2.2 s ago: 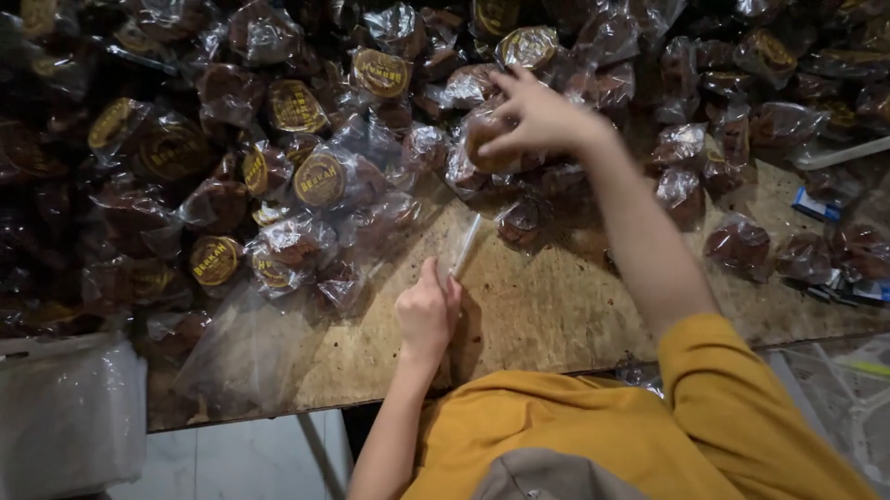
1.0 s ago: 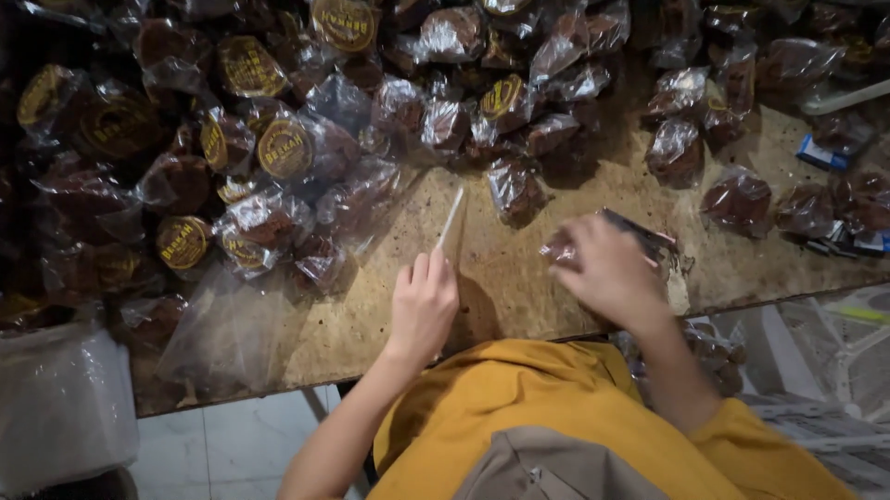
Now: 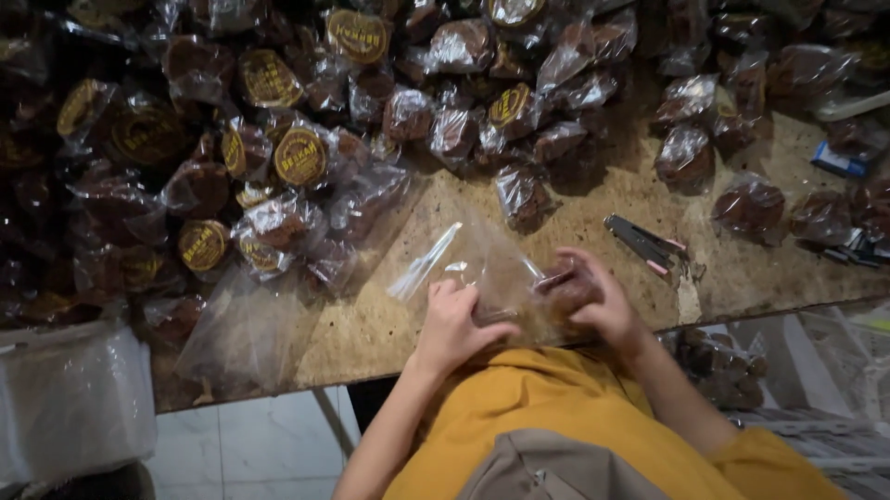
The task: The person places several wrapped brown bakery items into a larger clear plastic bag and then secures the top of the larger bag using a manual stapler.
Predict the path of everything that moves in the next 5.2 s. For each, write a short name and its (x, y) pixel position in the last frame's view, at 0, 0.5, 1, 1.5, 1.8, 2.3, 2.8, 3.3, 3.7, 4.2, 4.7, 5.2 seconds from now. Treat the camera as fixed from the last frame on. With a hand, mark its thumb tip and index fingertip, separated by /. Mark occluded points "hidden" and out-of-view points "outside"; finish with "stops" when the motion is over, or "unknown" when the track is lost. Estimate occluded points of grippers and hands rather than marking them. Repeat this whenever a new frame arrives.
large clear plastic bag: (466, 271) (469, 255) (408, 228) (420, 238) (408, 235) (408, 237) (403, 253) (426, 251) (430, 268) (423, 260) stops
wrapped brown cake with round label: (563, 285) (516, 301) (468, 262) (459, 248) (445, 264) (449, 238) (420, 259) (412, 255) (404, 271) stops
wrapped brown cake with round label: (523, 197) (523, 197) (523, 197) (523, 197) (523, 197) (523, 197) (523, 197) (523, 197) (523, 197) (523, 197) (498, 198) (542, 310)
black and pink stapler: (645, 243) (645, 243) (645, 243) (645, 243) (645, 243) (645, 243) (645, 243) (645, 243) (638, 237) (687, 214) stops
left hand: (515, 329)/(470, 317) (479, 308)/(475, 326) (478, 316)/(490, 275) (516, 353)/(531, 327) (465, 327)/(371, 289) (470, 314)/(473, 290) (434, 301)/(398, 248) (416, 273)/(414, 237) (432, 300)/(414, 256) (470, 325)/(469, 292) (469, 314)/(465, 281) (476, 305)/(484, 270)
right hand: (573, 335)/(562, 257) (542, 273)/(519, 287) (501, 245)/(485, 257) (459, 250)/(477, 229) (455, 252)/(461, 248) (450, 247)/(462, 237) (433, 265)/(443, 239) (409, 262)/(419, 242) (636, 231)/(622, 222) (495, 134)/(516, 66) (490, 223)/(512, 196) (541, 308)/(507, 290)

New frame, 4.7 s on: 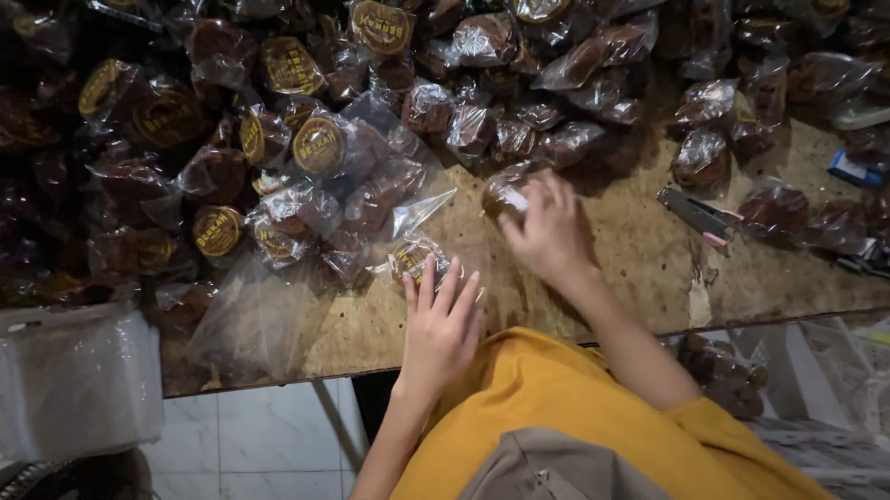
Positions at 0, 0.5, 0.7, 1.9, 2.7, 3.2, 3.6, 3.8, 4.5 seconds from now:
wrapped brown cake with round label: (414, 260) (413, 260) (413, 263) hidden hidden hidden hidden hidden (392, 281)
wrapped brown cake with round label: (512, 194) (554, 307) (510, 293) (451, 231) (414, 218) (416, 224) (417, 229) stops
wrapped brown cake with round label: (540, 7) (540, 7) (540, 7) (540, 7) (540, 7) (540, 7) outside outside (566, 242)
left hand: (481, 309)/(478, 275) (489, 300)/(497, 265) (491, 290)/(494, 251) (473, 253)/(443, 191) (443, 258)/(434, 216) (448, 261)/(434, 215) (457, 304)/(448, 240) (488, 303)/(461, 232) (460, 282)/(467, 258)
right hand: (502, 220)/(526, 193) (553, 305)/(518, 287) (508, 284)/(498, 258) (485, 254)/(475, 244) (444, 236)/(438, 225) (503, 243)/(474, 242) unknown

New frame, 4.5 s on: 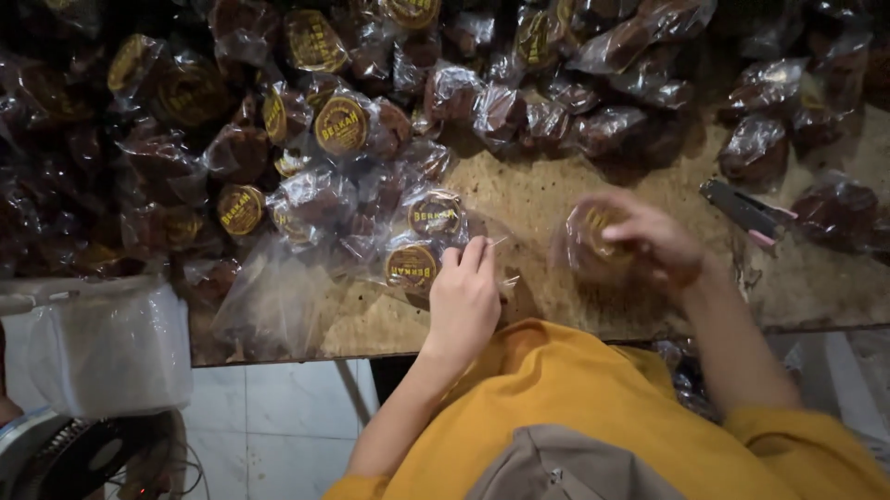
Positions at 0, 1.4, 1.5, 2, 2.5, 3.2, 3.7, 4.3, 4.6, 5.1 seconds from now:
large clear plastic bag: (452, 250) (516, 264) (511, 251) (512, 264) (519, 266) (521, 265) (520, 260) (523, 265) (514, 258) (516, 261)
wrapped brown cake with round label: (412, 267) (447, 237) (452, 229) (457, 241) (462, 240) hidden hidden hidden hidden hidden
wrapped brown cake with round label: (435, 217) (482, 197) (489, 191) (485, 203) (488, 203) (488, 202) (485, 194) (487, 200) (488, 195) (490, 203)
wrapped brown cake with round label: (595, 233) (506, 232) (507, 229) (497, 275) (500, 287) (519, 266) (511, 242) (504, 254) (515, 239) (503, 242)
left hand: (481, 271)/(489, 246) (640, 420)/(663, 370) (589, 390)/(646, 391) (457, 211)/(452, 183) (462, 208)/(447, 172) (495, 230)/(514, 186) (524, 251)/(510, 192) (496, 233)/(502, 188) (513, 255)/(522, 215) (517, 262)/(524, 217)
right hand: (578, 238)/(566, 185) (511, 228)/(514, 190) (523, 223)/(514, 212) (506, 275)/(484, 252) (507, 282)/(486, 253) (533, 274)/(528, 243) (494, 266)/(502, 249) (521, 265)/(508, 231) (515, 279)/(530, 229) (510, 280)/(532, 250)

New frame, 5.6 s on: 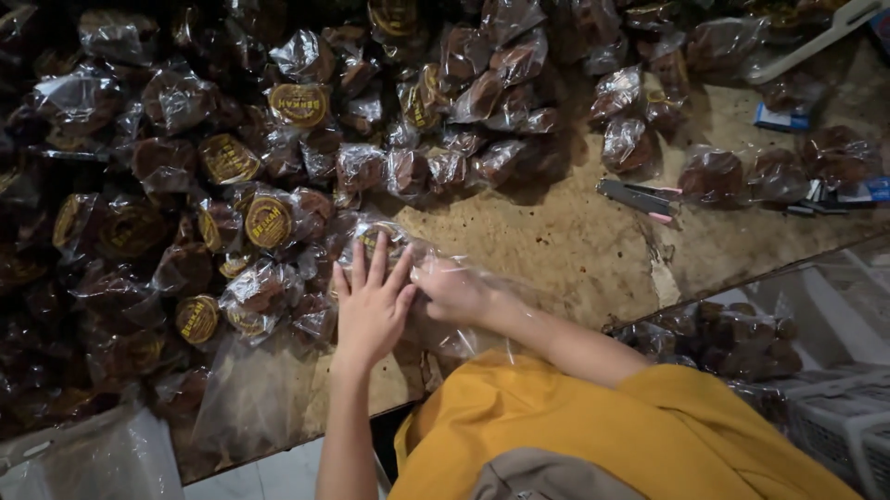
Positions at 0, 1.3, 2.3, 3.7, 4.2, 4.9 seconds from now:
large clear plastic bag: (417, 285) (433, 290) (426, 290) (423, 302) (413, 298) (408, 292)
wrapped brown cake with round label: (375, 244) (389, 224) stops
wrapped brown cake with round label: (629, 144) (637, 135) (537, 223) (441, 330) (425, 326) (412, 320)
left hand: (415, 285)/(415, 248) (506, 382)/(505, 363) (498, 341)/(504, 327) (492, 415)/(433, 329) (517, 411)/(433, 323) (505, 390)/(443, 309)
right hand: (427, 306)/(417, 285) (623, 138)/(678, 104) (532, 245)/(519, 214) (478, 341)/(458, 306) (457, 343)/(457, 342) (450, 330)/(455, 334)

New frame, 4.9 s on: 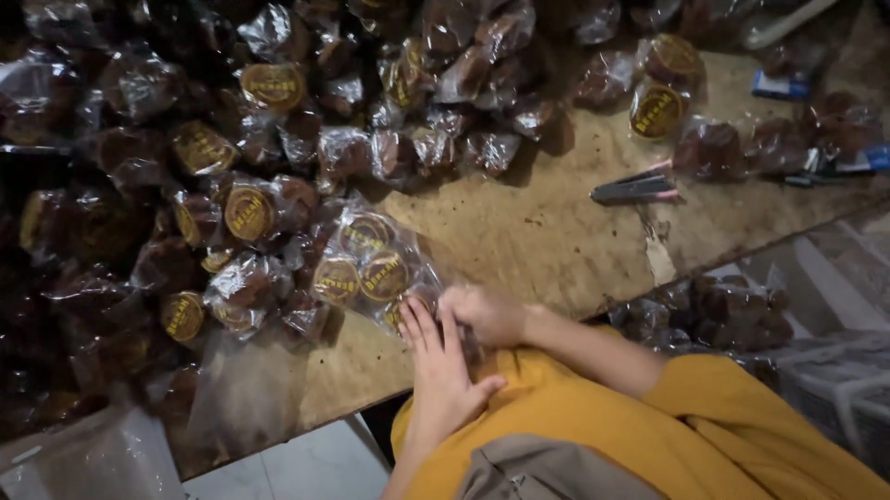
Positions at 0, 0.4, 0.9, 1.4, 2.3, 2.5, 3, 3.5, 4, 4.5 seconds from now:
large clear plastic bag: (403, 285) (469, 270) (420, 273) (441, 276) (436, 277) (444, 272) (440, 272) (445, 267) stops
wrapped brown cake with round label: (409, 312) (476, 282) (422, 295) (435, 293) stops
wrapped brown cake with round label: (655, 110) (655, 110) (655, 110) (650, 108) (535, 124) (553, 161) (570, 316) (510, 268) (483, 258) (458, 246)
left hand: (505, 381)/(440, 300) (558, 325)/(504, 267) (560, 335)/(488, 281) (522, 332)/(518, 273) (527, 351)/(534, 327) (539, 346)/(536, 327) (538, 352)/(544, 313) (517, 314)/(478, 255) (545, 334)/(495, 251) (535, 324)/(487, 240)
right hand: (447, 322)/(453, 325) (544, 313)/(507, 289) (461, 296)/(438, 280) (634, 150)/(632, 106) (528, 144)/(523, 115) (545, 188)/(555, 148) (566, 293)/(560, 288) (517, 287)/(539, 249) (526, 326)/(526, 297) (521, 279)/(521, 273)

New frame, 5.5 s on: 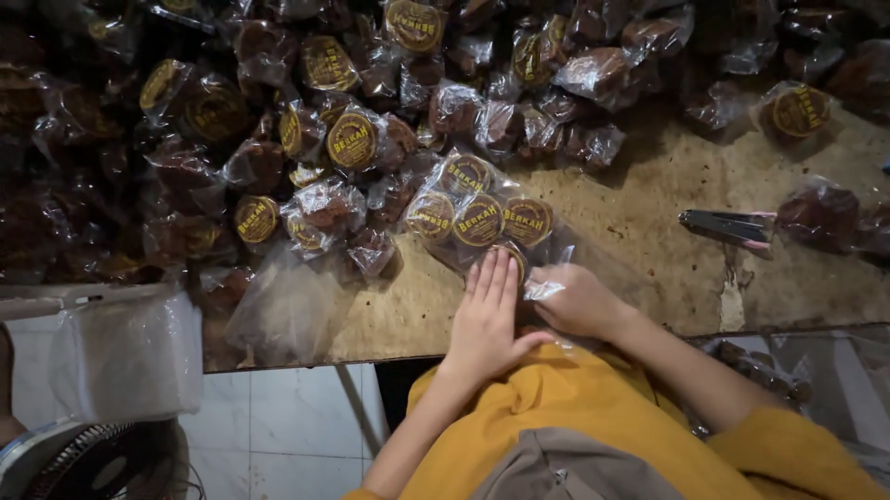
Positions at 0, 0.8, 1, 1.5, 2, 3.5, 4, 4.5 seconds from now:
large clear plastic bag: (512, 250) (512, 251) (509, 250) (501, 246) (506, 250) (529, 232) (529, 275) (521, 230)
wrapped brown cake with round label: (430, 215) (430, 215) (430, 215) (430, 215) (430, 215) (456, 237) hidden hidden
wrapped brown cake with round label: (506, 262) (493, 269) (493, 269) (493, 269) (493, 269) (556, 257) hidden hidden
wrapped brown cake with round label: (527, 221) (527, 221) (527, 221) (527, 221) (527, 221) (528, 203) hidden hidden
left hand: (558, 347)/(515, 261) (525, 323)/(503, 295) (554, 344)/(516, 336) (537, 330)/(539, 333) (507, 327)/(497, 345) (527, 265)/(528, 238) (508, 311)/(486, 234) (491, 249)/(482, 226)
right hand: (529, 302)/(539, 298) (545, 304)/(550, 301) (531, 315)/(526, 303) (542, 318)/(503, 301) (549, 312)/(532, 304) (596, 209)/(553, 202) (619, 304)/(645, 152) (597, 196)/(574, 209)

